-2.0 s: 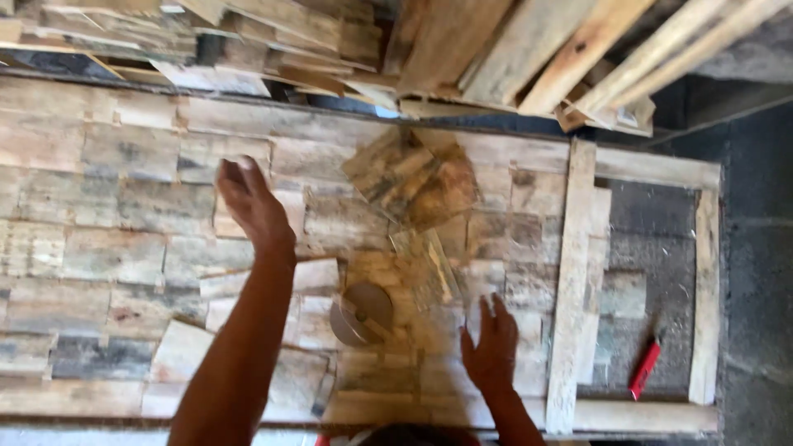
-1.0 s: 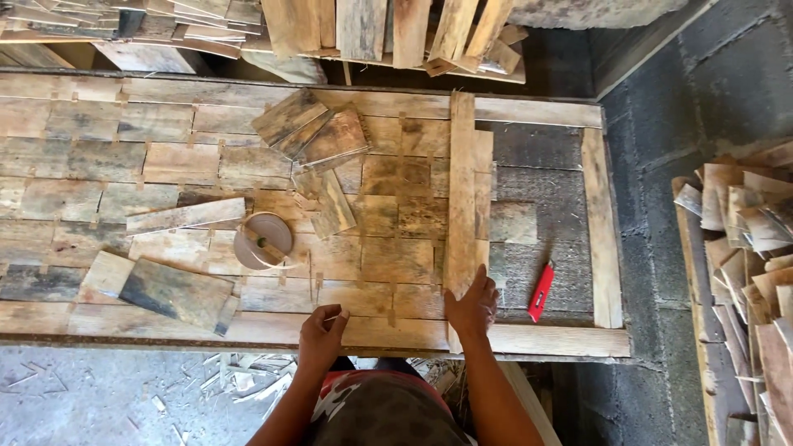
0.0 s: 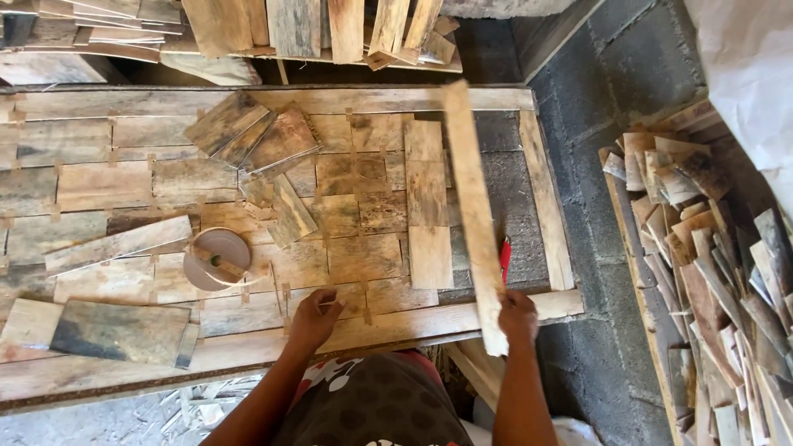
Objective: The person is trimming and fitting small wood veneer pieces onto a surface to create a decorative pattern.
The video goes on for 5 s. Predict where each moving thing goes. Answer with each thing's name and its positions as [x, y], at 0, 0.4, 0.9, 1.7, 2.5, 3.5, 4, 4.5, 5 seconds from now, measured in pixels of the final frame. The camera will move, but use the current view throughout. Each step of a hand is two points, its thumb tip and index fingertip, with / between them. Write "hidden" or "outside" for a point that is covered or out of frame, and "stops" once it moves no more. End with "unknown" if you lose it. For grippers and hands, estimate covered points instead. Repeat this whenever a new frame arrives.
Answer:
long pale wooden slat: [476, 218] [532, 219] [525, 219] [526, 206] stops
wide pale veneer strip: [428, 208] [428, 208] [428, 208] [428, 208] [420, 212] [420, 233] stops
small dark-stained veneer rectangle: [426, 193] [426, 193] [426, 193] [426, 193] [420, 199] [408, 233] [413, 234] [417, 234] [399, 232]
left hand: [343, 301]/[334, 294] [352, 301]/[340, 295] [362, 305]/[349, 300] [363, 303]/[351, 299] [330, 324]/[319, 319] [324, 263]/[320, 256] [319, 257]/[319, 249] [324, 251]/[326, 244] [331, 248]/[330, 242]
right hand: [501, 294]/[503, 293] [544, 287]/[549, 289] [542, 283]/[543, 281] [514, 264]/[521, 258] [400, 230]/[439, 203] [442, 256]/[419, 207] [444, 255]/[422, 209] [449, 240]/[455, 207] [414, 247]/[436, 224]

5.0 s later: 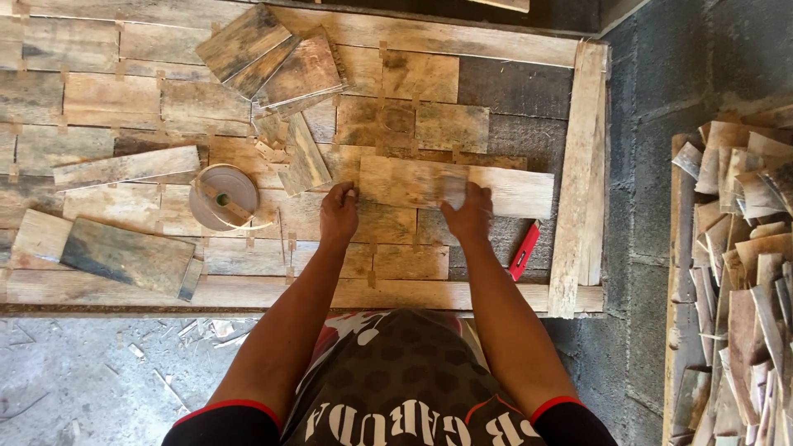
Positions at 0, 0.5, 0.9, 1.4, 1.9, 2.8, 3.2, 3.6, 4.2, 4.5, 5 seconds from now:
small dark-stained veneer rectangle: [429, 185] [404, 182] stops
left hand: [352, 192]/[351, 183] [356, 191]/[356, 182] [358, 189]/[359, 182] [358, 186]/[358, 179] [359, 188]/[350, 176] [357, 188]/[342, 174] [358, 189]/[351, 176] [367, 196]/[366, 177] [368, 193]/[367, 182] stops
right hand: [443, 204]/[472, 182] [418, 204]/[448, 180] [415, 202]/[445, 178] [417, 202]/[447, 178] [424, 203]/[444, 178] [440, 204]/[443, 179] stops

